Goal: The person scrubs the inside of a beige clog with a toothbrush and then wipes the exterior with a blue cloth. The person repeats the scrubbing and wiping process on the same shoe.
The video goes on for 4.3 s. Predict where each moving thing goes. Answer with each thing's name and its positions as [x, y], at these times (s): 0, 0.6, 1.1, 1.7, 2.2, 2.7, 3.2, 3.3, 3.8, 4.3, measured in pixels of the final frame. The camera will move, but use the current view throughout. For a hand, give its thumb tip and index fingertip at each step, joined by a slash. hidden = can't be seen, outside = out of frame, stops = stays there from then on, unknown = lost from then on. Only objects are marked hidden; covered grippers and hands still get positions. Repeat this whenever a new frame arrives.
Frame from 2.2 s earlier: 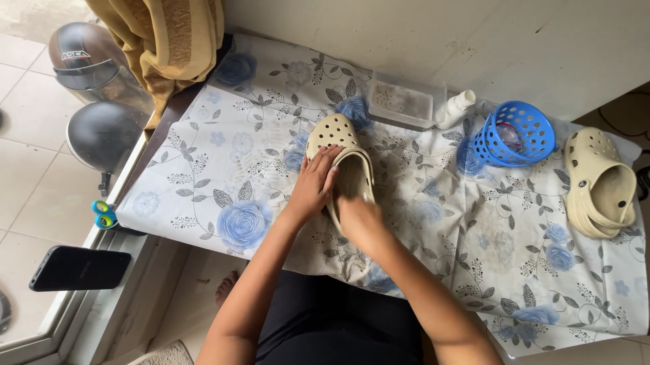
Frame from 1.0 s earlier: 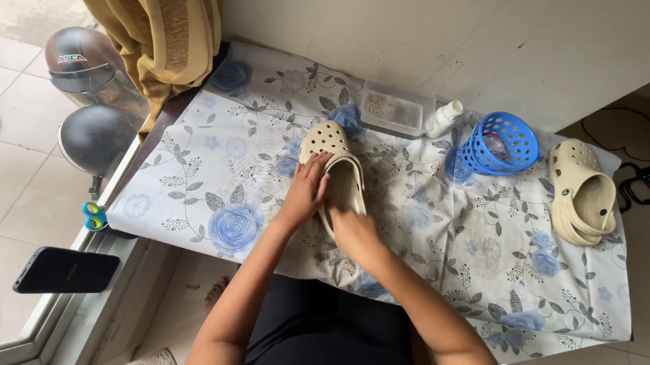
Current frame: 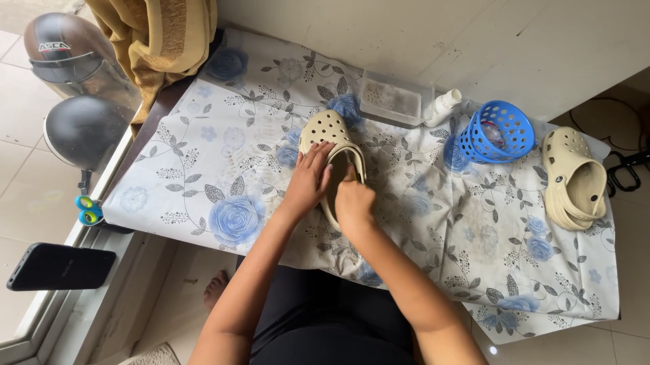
white and yellow toothbrush: [350, 166] [350, 177] [345, 199] [347, 201] [346, 205] [345, 209] [344, 213] [350, 199] [356, 186] [344, 184]
right hand: [351, 186]/[354, 169] [351, 202]/[354, 180] [358, 227]/[347, 203] [360, 230]/[350, 209] [332, 202]/[333, 204] [339, 194]/[338, 197] [360, 242]/[351, 217] [359, 226]/[354, 204] [365, 217]/[359, 190] [352, 212]/[346, 180]

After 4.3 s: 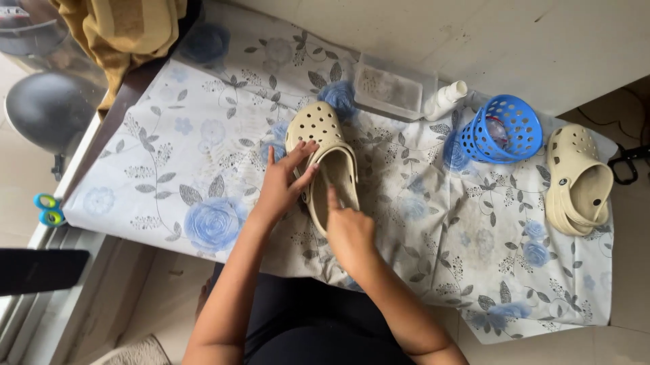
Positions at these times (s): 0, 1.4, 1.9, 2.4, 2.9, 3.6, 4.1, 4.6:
white and yellow toothbrush: [331, 189] [346, 212] [376, 227] [393, 227] [367, 207] [345, 225] [363, 209] [364, 207]
left hand: [318, 168]/[318, 144] [315, 168]/[314, 148] [315, 179]/[318, 158] [330, 193]/[333, 170] [329, 198]/[329, 180] [328, 204]/[327, 188] [335, 212]/[326, 192] [332, 211]/[323, 193]
right hand: [339, 220]/[333, 184] [348, 250]/[351, 216] [391, 252]/[378, 229] [400, 254]/[393, 230] [368, 235]/[372, 208] [350, 255]/[349, 228] [367, 236]/[367, 211] [367, 232]/[369, 208]

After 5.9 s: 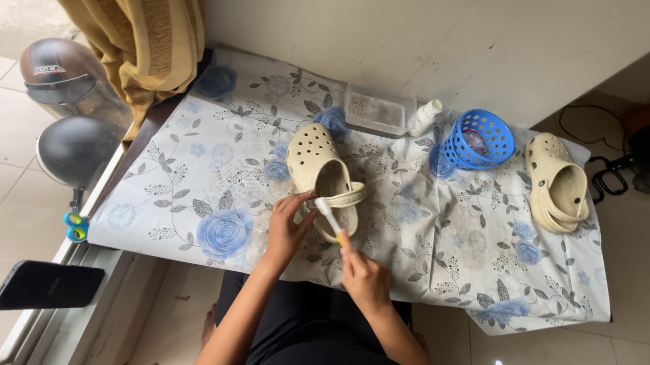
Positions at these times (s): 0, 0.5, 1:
white and yellow toothbrush: [337, 230] [325, 235] [331, 230]
left hand: [316, 213]/[315, 195] [309, 213]/[308, 187] [313, 212]/[305, 186]
right hand: [343, 251]/[342, 233] [334, 257]/[330, 237] [337, 257]/[337, 233]

